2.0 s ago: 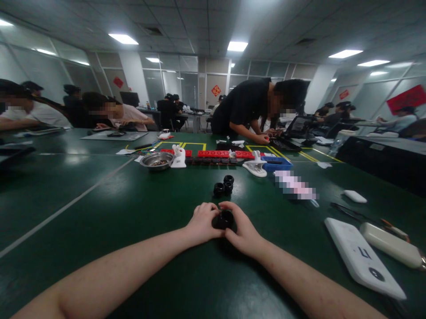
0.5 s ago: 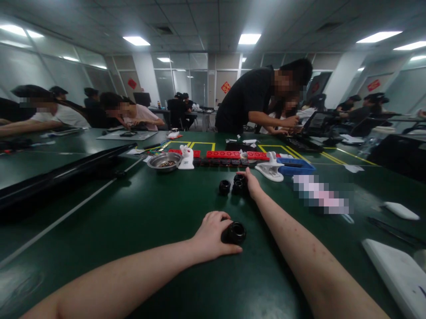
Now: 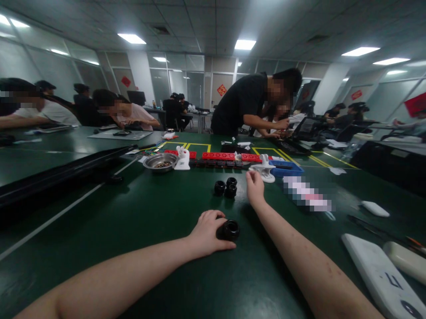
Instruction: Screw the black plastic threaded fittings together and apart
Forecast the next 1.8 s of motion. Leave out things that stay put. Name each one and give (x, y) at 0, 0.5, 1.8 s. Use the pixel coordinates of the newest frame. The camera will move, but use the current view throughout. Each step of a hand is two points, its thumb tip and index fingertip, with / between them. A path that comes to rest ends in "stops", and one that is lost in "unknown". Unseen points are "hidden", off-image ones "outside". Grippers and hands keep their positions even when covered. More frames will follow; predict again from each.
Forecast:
left hand: (236, 248)/(231, 225) (234, 247)/(228, 224) (230, 244)/(220, 230)
right hand: (248, 173)/(244, 173) (221, 192)/(227, 177) (218, 224)/(226, 218)

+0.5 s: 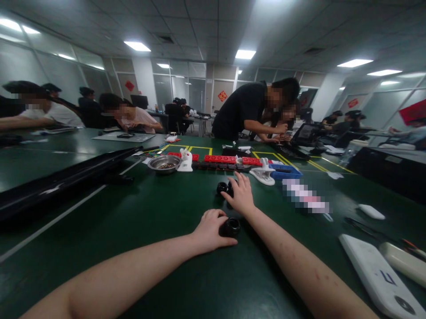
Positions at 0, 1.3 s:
left hand: (236, 244)/(230, 222) (232, 241)/(222, 228)
right hand: (223, 192)/(229, 178) (221, 222)/(228, 216)

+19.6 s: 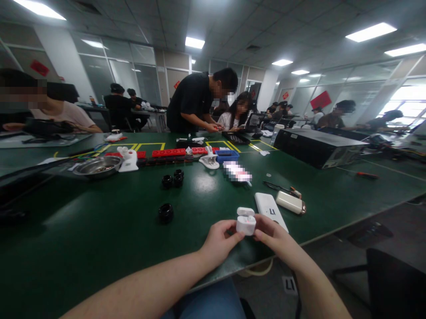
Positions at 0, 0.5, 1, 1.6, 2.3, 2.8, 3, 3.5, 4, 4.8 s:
white earbud case: (246, 224) (248, 226) (239, 226) (259, 210) (286, 191) (289, 196) (288, 195) (286, 199) (274, 193) (281, 181)
black tweezers: (274, 186) (274, 186) (274, 186) (274, 186) (304, 185) (300, 184) (297, 183) (270, 178) stops
short orange charging cable: (296, 192) (296, 192) (297, 193) (302, 188) hidden hidden hidden hidden (304, 202) (296, 190)
left hand: (244, 233)/(245, 229) (246, 235)/(247, 232) (248, 239)/(241, 228) (267, 221)/(261, 214) (291, 197)/(286, 197) (293, 202)/(287, 201) (292, 202)/(287, 201) (288, 206)/(284, 202) (279, 201)/(275, 198) (289, 182)/(288, 184)
right hand: (253, 230)/(247, 218) (251, 233)/(250, 212) (300, 189)/(304, 191) (304, 185)/(302, 189) (297, 184)/(298, 196) (303, 185)/(307, 189) (295, 184)/(305, 187) (275, 179)/(275, 178) (299, 189)/(306, 192) (299, 188)/(295, 192)

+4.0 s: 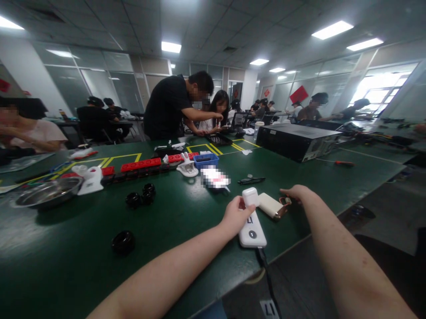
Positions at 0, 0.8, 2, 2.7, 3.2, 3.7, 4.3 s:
white earbud case: (250, 198) (258, 183) (272, 186) (268, 184) stops
short orange charging cable: (285, 200) (271, 192) hidden (275, 196) stops
left hand: (254, 206)/(251, 203) (264, 184)/(265, 185) (305, 242)/(307, 235) outside outside (100, 315)/(110, 293) (118, 253)/(125, 241)
right hand: (279, 187)/(286, 189) (274, 189)/(272, 193) (275, 189)/(279, 194) (169, 233)/(176, 237) (129, 198)/(135, 207) (96, 256)/(105, 232) (116, 250)/(108, 230)

